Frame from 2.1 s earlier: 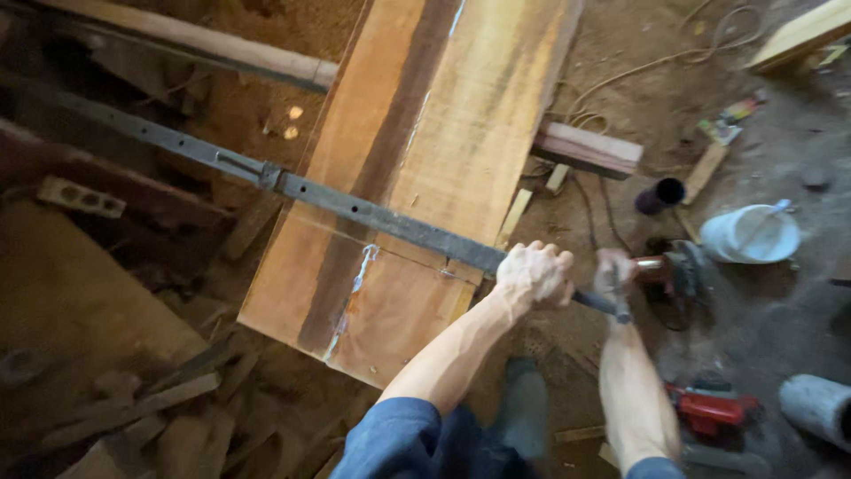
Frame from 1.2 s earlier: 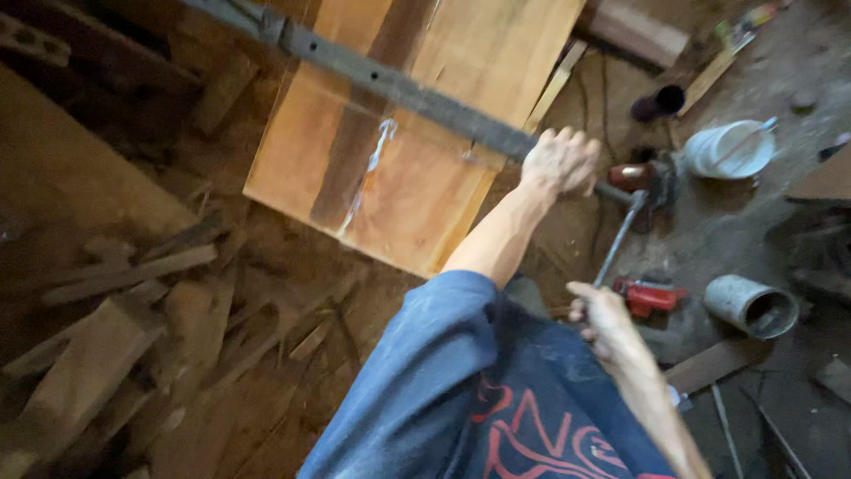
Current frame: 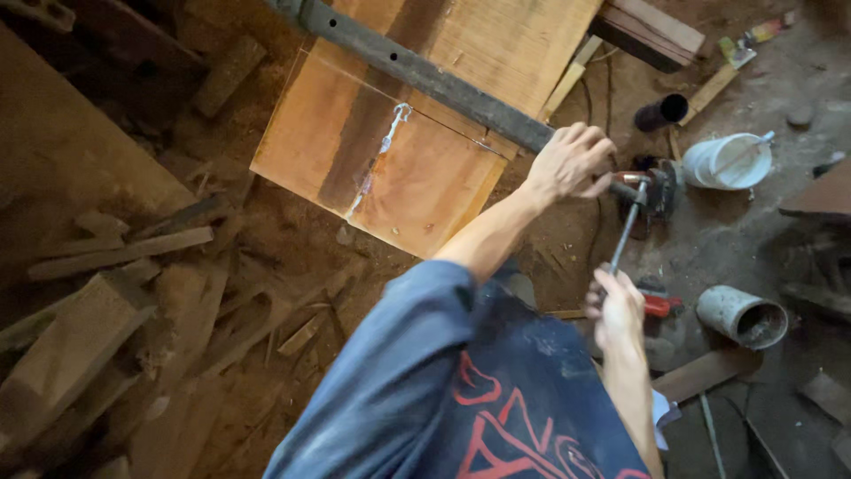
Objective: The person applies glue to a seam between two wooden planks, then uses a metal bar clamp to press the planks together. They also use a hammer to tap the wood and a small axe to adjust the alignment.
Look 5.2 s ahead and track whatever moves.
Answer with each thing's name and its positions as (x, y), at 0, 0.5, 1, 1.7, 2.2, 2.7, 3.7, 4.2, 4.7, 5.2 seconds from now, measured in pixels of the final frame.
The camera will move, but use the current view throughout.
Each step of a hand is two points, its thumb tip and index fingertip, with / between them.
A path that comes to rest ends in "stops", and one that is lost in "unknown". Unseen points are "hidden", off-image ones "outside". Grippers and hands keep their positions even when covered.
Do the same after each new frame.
left hand: (609, 176)/(610, 149) (460, 165)/(438, 125) (449, 190)/(444, 173) (526, 283)/(525, 273) (705, 272)/(699, 261) (710, 182)/(694, 174) outside outside outside outside
right hand: (600, 271)/(600, 268) (593, 277)/(592, 276) (499, 280)/(503, 273) (531, 281)/(539, 276) (649, 269)/(646, 265) (742, 235)/(733, 235) outside outside outside outside

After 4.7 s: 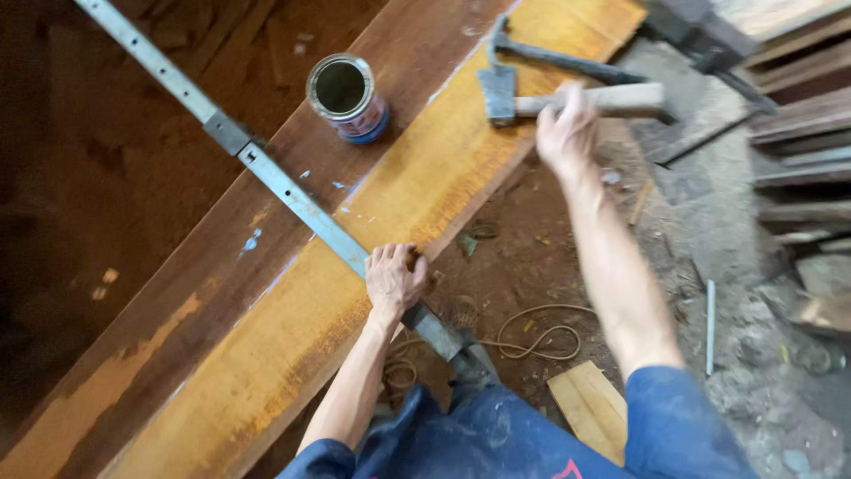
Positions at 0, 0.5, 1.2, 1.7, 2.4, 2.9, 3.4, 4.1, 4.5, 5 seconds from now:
claw hammer: (558, 59) (524, 36) (327, 451) outside outside outside outside outside outside outside
left hand: (421, 259)/(413, 247) (416, 244)/(412, 239) outside outside outside outside outside outside outside outside
right hand: (551, 109)/(560, 94) (512, 47)/(522, 39) (321, 478)/(330, 462) outside outside outside outside outside outside outside

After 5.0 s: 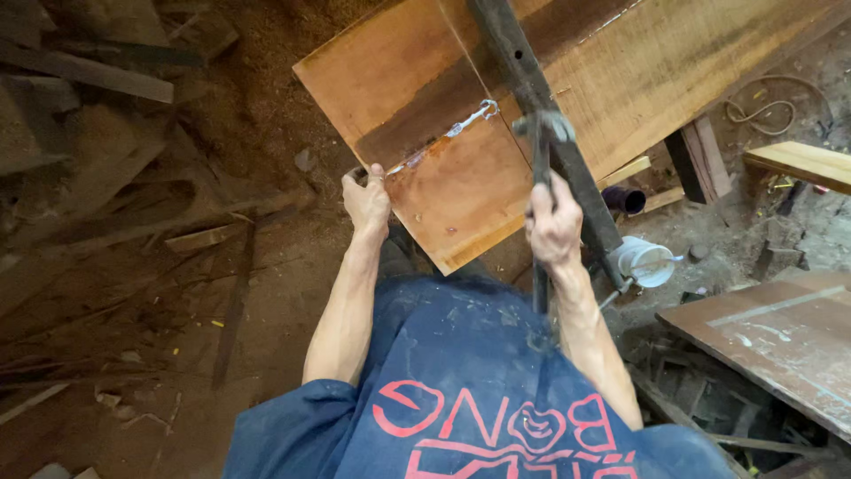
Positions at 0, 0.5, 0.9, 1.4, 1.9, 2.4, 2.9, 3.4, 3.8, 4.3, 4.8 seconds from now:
claw hammer: (541, 186) (516, 129) (516, 129) (560, 123) (549, 157) (599, 228) (630, 205) (655, 136) (656, 147) (656, 147) (628, 155)
left hand: (376, 166)/(366, 170) (375, 165)/(368, 169) (373, 170)/(368, 173) (373, 168)/(369, 173) (370, 167)/(367, 171) (360, 162)/(360, 165) (360, 159)/(359, 159) (357, 160)/(352, 163) (361, 164)/(347, 168) (363, 163)/(351, 167) (384, 144)/(364, 120)
right hand: (537, 191)/(539, 172) (511, 144)/(519, 125) (515, 143)/(519, 128) (536, 156)/(551, 126) (539, 179)/(548, 160) (579, 236)/(589, 222) (596, 213)/(614, 197) (593, 167)/(607, 156) (554, 194)/(558, 188) (602, 192)/(611, 185) (602, 185)/(609, 188)

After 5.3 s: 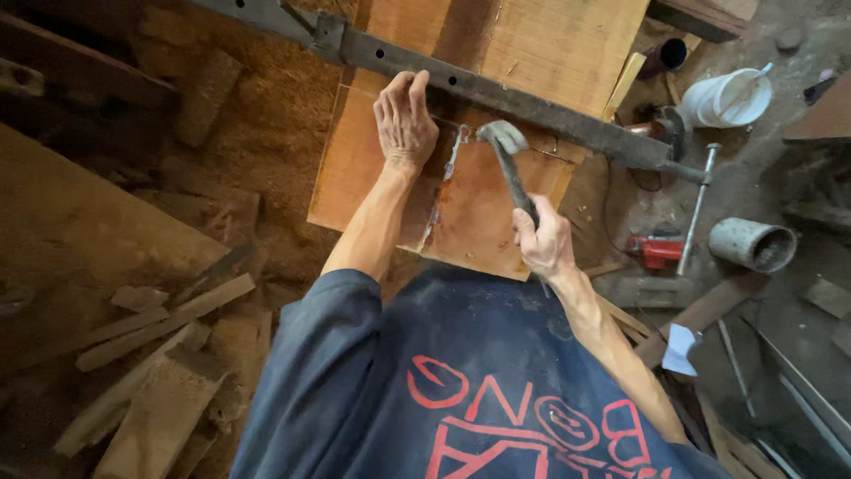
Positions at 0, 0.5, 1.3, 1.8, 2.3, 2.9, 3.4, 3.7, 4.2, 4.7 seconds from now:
claw hammer: (516, 184) (500, 153) (557, 122) (523, 136) (585, 28) (599, 17) stops
left hand: (418, 98)/(423, 68) (419, 99)/(422, 69) (416, 98)/(418, 74) (415, 98)/(419, 73) (415, 95)/(418, 73) (410, 93)/(417, 71) (486, 241)/(481, 231) (604, 258)/(604, 249) (743, 239)/(750, 229) outside
right hand: (519, 204)/(521, 192) (501, 171)/(508, 165) (547, 173)/(542, 182) (521, 158)/(534, 163) (598, 35)/(610, 19) (584, 264)/(589, 260) (569, 262)/(578, 262) (686, 266)/(674, 268) (737, 274)/(729, 266) outside

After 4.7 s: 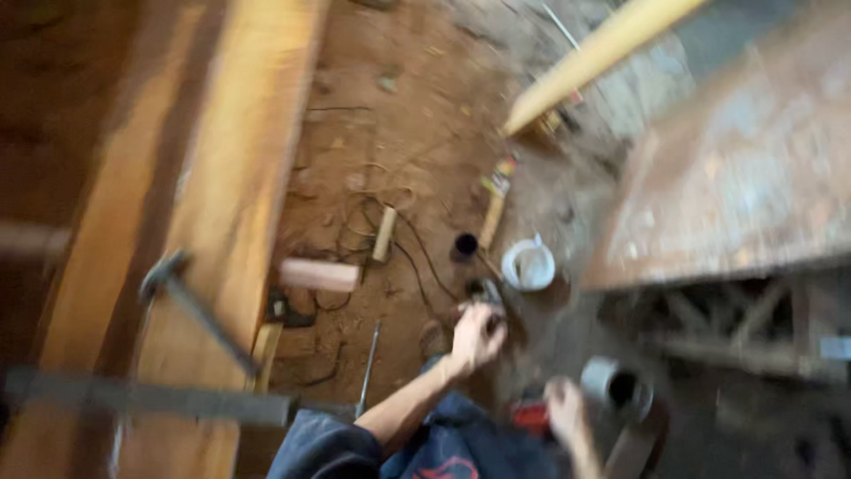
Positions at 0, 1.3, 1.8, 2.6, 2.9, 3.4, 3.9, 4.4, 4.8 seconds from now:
small white glue bottle: hidden outside outside (688, 370) (549, 387) outside outside outside outside
worn brown door: (731, 180) (814, 176) (752, 106) (725, 203) (633, 254) stops
left hand: (502, 324)/(501, 313) (806, 312)/(786, 268) (787, 256)/(776, 222) (679, 327)/(667, 304) (545, 366)/(533, 346) (312, 438)/(311, 432) (197, 466)/(204, 458) (96, 415)/(88, 413) (99, 413)/(87, 410)
right hand: (545, 376)/(545, 376) (672, 383)/(661, 380) (840, 359)/(832, 365) (622, 359)/(622, 364) (527, 357)/(529, 350) (344, 431)/(347, 418) (225, 438)/(242, 443) (171, 410)/(185, 425) (157, 406)/(169, 424)

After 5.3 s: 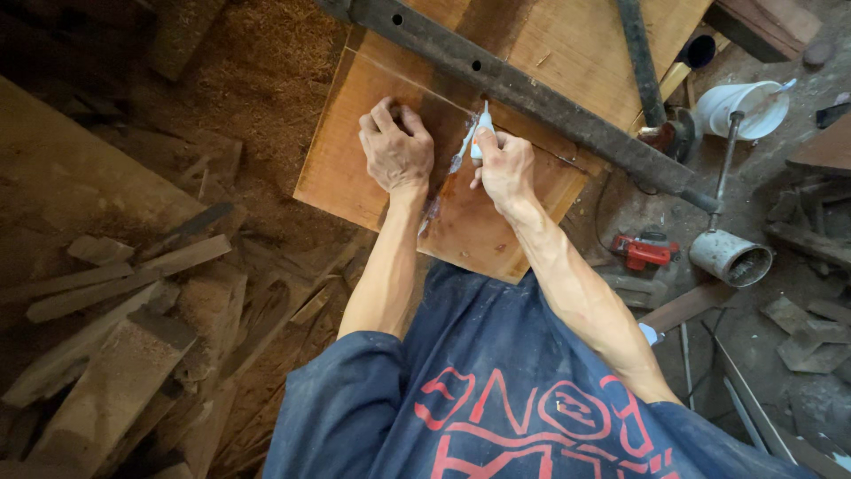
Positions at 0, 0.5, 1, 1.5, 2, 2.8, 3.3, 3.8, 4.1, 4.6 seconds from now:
small white glue bottle: (483, 133) (480, 138) (589, 28) outside outside outside outside outside outside outside
left hand: (405, 109)/(390, 99) (407, 109)/(390, 100) (433, 43)/(395, 52) (431, 48)/(397, 57) (432, 46)/(399, 57) (433, 49)/(396, 59) (434, 51)/(395, 61) (429, 52)/(387, 65) stops
right hand: (481, 127)/(474, 150) (478, 136)/(468, 157) (554, 66)/(549, 94) (540, 47)/(552, 81) (537, 48)/(550, 81) (547, 31)/(548, 69) (558, 34)/(549, 64) outside outside outside

